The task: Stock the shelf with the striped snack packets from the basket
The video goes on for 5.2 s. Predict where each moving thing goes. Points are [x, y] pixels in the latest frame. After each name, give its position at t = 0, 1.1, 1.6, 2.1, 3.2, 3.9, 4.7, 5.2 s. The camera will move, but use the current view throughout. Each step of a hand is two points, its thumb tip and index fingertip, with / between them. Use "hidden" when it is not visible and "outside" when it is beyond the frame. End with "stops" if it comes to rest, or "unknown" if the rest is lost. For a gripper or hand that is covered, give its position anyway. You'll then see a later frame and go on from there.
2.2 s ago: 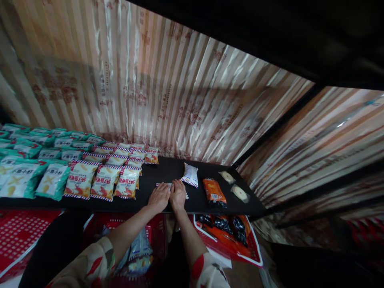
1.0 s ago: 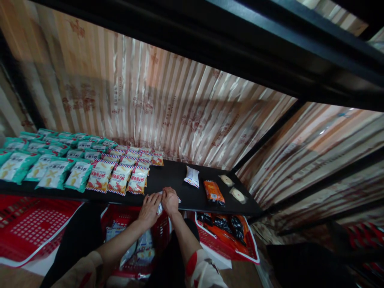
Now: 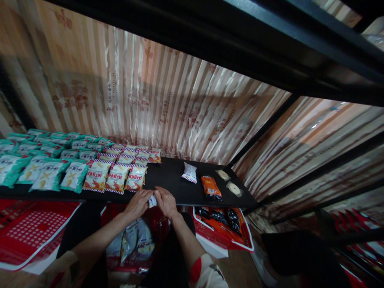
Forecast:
striped snack packet: [153, 201] [152, 201] [154, 199] [156, 196] [157, 191] [159, 188] [155, 185] [158, 182]
left hand: [145, 203]/[156, 194] [156, 189]/[153, 189] [155, 186]/[152, 184] [153, 188]/[153, 193] [154, 195]/[152, 193] [155, 194]/[153, 191] [151, 192]/[150, 188] [153, 190]/[151, 184]
right hand: [157, 192]/[155, 188] [157, 197]/[155, 193] [161, 193]/[157, 192] [163, 190]/[158, 191] [163, 189]/[159, 191] [165, 189]/[164, 190] [161, 189]/[161, 186] [163, 187]/[162, 186]

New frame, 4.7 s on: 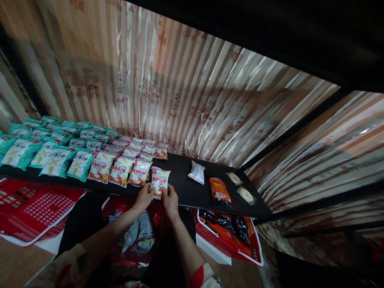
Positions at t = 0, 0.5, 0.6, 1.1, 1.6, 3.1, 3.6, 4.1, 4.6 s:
striped snack packet: [159, 182] [163, 179] [163, 179] [166, 175] [167, 169] [164, 157] [165, 157] [164, 156] [163, 154]
left hand: [154, 189]/[153, 185] [157, 187]/[155, 181] [157, 186]/[156, 181] [159, 183]/[158, 179] [159, 178]/[157, 172] [159, 173]/[159, 165] stops
right hand: [164, 187]/[165, 184] [166, 186]/[166, 183] [166, 186]/[166, 183] [169, 183]/[169, 181] [169, 177]/[170, 174] [167, 164]/[168, 162] [167, 164]/[170, 159] stops

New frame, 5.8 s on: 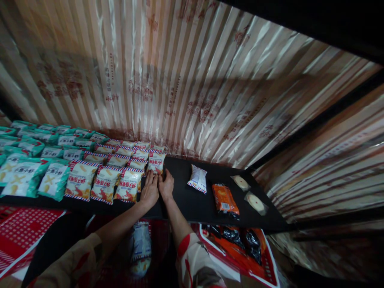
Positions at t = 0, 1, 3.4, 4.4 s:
striped snack packet: hidden hidden [136, 254] [138, 239]
left hand: [154, 186]/[158, 175] [143, 244]/[150, 238] [134, 241]/[140, 239] [136, 219]/[138, 219]
right hand: [161, 176]/[166, 170] [149, 233]/[141, 230] [152, 233]/[149, 236] [159, 231]/[157, 226]

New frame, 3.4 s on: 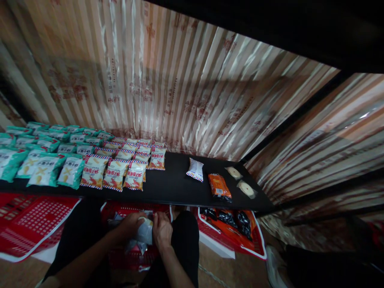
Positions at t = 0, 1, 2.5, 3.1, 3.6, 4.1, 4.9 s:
striped snack packet: [145, 230] [146, 218] [153, 219] [151, 229] [146, 236] [137, 231] [143, 220]
left hand: [143, 220]/[148, 220] [144, 202]/[145, 202] [151, 225]/[158, 215] [142, 250]/[154, 230] [146, 245]/[150, 227] [149, 218]/[140, 216] [156, 205]/[147, 204]
right hand: [158, 214]/[155, 217] [164, 210]/[162, 208] [163, 202]/[160, 210] [157, 206]/[155, 216] [149, 216]/[141, 230] unknown

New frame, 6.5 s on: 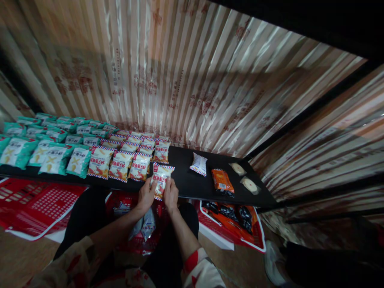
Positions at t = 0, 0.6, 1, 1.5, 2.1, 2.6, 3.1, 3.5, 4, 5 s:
striped snack packet: [160, 181] [163, 173] [166, 169] [166, 164] [162, 159] stops
left hand: [155, 181]/[155, 179] [157, 174]/[156, 173] [159, 174]/[157, 170] [162, 175]/[159, 167] [160, 173]/[157, 164] [160, 172]/[157, 163] [160, 171]/[158, 163] [160, 172]/[158, 163] [160, 174]/[159, 166] [161, 175]/[160, 168]
right hand: [169, 178]/[164, 182] [166, 177]/[165, 177] [168, 174]/[168, 173] [168, 169]/[169, 168] [164, 165]/[165, 163] [163, 164]/[168, 160] [164, 165]/[168, 161] [165, 166]/[167, 162] [165, 169]/[168, 163] [166, 174]/[169, 166]

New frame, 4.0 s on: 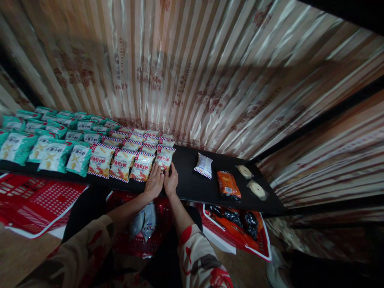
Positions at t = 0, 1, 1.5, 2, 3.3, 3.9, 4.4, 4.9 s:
striped snack packet: [149, 220] [149, 220] [149, 220] hidden [149, 214] [150, 213] [142, 212] [144, 213]
striped snack packet: [137, 223] [137, 223] [137, 223] hidden [135, 218] [135, 216] [124, 209] [123, 211]
left hand: [162, 176]/[161, 166] [163, 177]/[163, 169] [158, 192]/[162, 186] [148, 215]/[155, 210] [131, 216]/[134, 215] [125, 210]/[128, 210] [129, 213]/[132, 213] [129, 216]/[133, 217]
right hand: [168, 170]/[171, 163] [169, 175]/[172, 167] [167, 189]/[164, 181] [154, 210]/[149, 202] [138, 226]/[137, 221] [145, 219]/[144, 216] [154, 210]/[150, 214] [155, 208]/[154, 211]

